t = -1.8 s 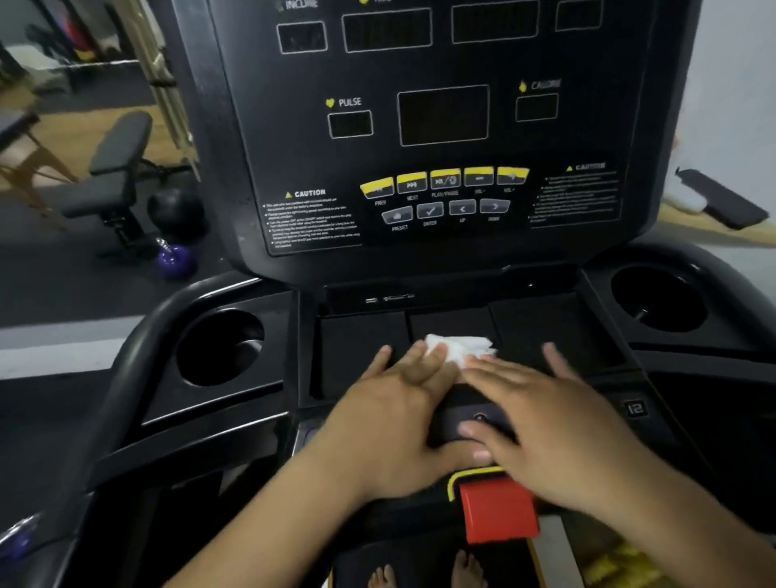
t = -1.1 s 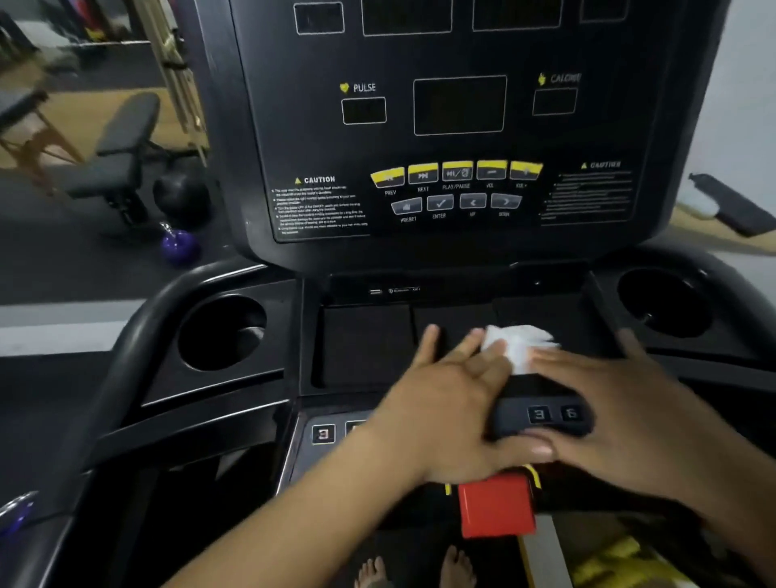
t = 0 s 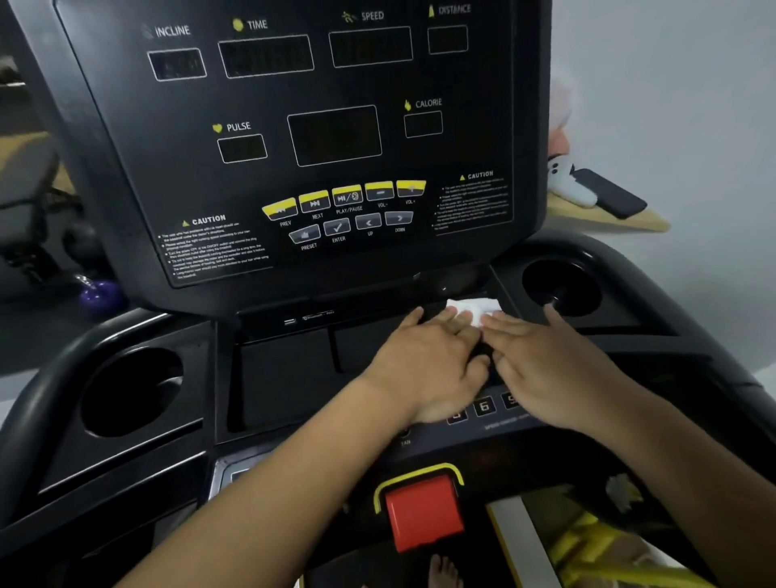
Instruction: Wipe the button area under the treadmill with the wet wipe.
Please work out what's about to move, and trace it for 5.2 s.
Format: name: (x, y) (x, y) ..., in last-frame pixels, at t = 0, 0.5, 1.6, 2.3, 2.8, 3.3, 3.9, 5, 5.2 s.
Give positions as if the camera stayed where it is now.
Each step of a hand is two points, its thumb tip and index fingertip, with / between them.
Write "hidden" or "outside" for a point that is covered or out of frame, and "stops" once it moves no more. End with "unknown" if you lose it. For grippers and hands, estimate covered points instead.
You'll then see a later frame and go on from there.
white wet wipe: (474, 310) (467, 324) (471, 323) (466, 313) (470, 332) (467, 314) (461, 323) (465, 295) (471, 291)
left hand: (485, 354)/(480, 322) (488, 365)/(470, 346) (516, 381)/(484, 337) (498, 423)/(475, 331) (501, 455)/(481, 344) (506, 423)/(478, 323) (516, 404)/(497, 326) (515, 361)/(496, 323) (520, 373)/(515, 317)
right hand: (495, 349)/(473, 317) (467, 403)/(465, 330) (459, 423)/(460, 328) (473, 374)/(450, 322) (494, 374)/(462, 342) (473, 357)/(456, 325) (475, 348)/(445, 334) (450, 303)/(433, 312) (449, 306)/(437, 309)

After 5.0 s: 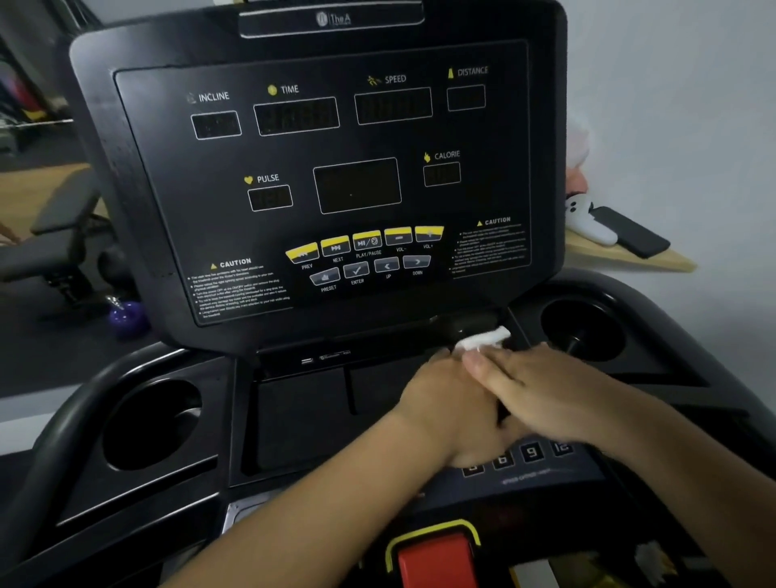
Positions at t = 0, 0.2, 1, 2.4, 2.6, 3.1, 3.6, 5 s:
white wet wipe: (483, 341) (488, 337) (487, 334) (441, 392) (347, 412) (266, 384) (291, 386) (376, 429)
left hand: (534, 412)/(515, 368) (540, 425)/(534, 363) (534, 400)/(519, 353) (473, 463)/(462, 429) (362, 480)/(352, 465) (268, 440)/(284, 379) (296, 435)/(301, 401) (374, 475)/(393, 444)
right hand: (467, 352)/(449, 356) (466, 355)/(454, 353) (469, 342)/(473, 323) (429, 423)/(438, 435) (320, 485)/(343, 468) (245, 442)/(268, 383) (269, 433)/(296, 383) (342, 478)/(366, 449)

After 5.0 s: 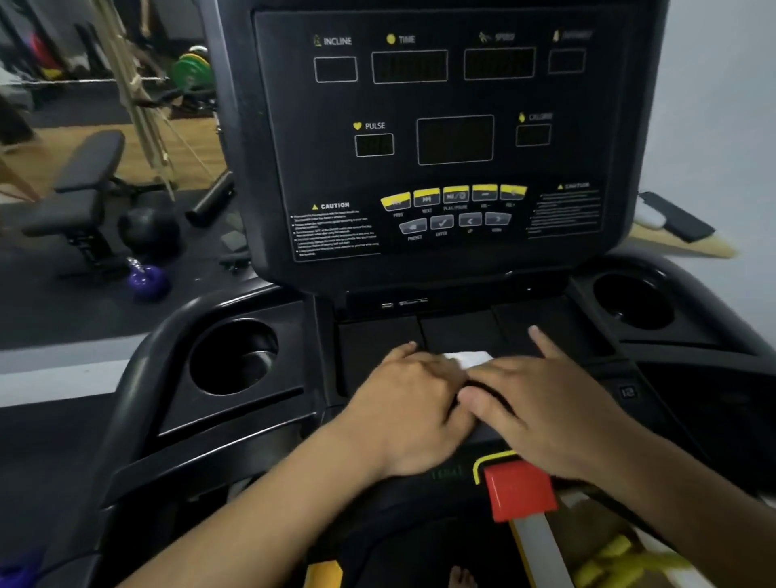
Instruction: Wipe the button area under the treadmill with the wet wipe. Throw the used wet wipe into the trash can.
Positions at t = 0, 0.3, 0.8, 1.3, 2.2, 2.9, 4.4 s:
white wet wipe: (469, 360) (559, 318) (551, 344) (563, 340) (582, 334) (360, 369) hidden
left hand: (472, 397)/(472, 381) (589, 368)/(592, 328) (573, 374)/(561, 361) (381, 398)/(380, 392) (582, 372)/(573, 368) (345, 355)/(354, 366) unknown
right hand: (465, 386)/(451, 382) (562, 322)/(567, 366) (558, 340)/(563, 384) (368, 383)/(394, 434) (591, 345)/(582, 345) (347, 388)/(356, 386) unknown

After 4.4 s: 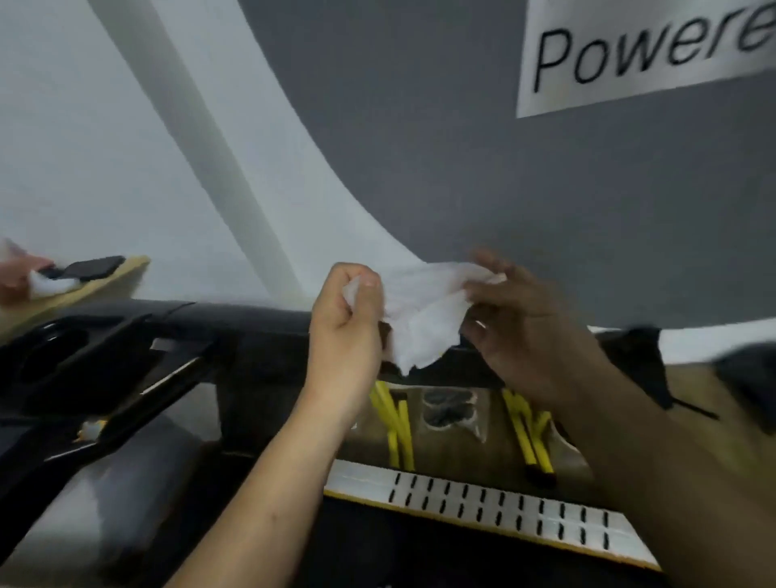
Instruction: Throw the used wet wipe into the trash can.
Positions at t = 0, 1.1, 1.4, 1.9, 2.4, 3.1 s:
white wet wipe: (422, 309) outside outside outside (709, 342) (634, 362)
left hand: (370, 276)/(383, 294) outside outside outside/(757, 279) (707, 334)/(693, 342) (617, 373)/(618, 366)
right hand: (463, 294)/(459, 266) outside outside outside (734, 344)/(736, 349) (652, 371)/(653, 366)

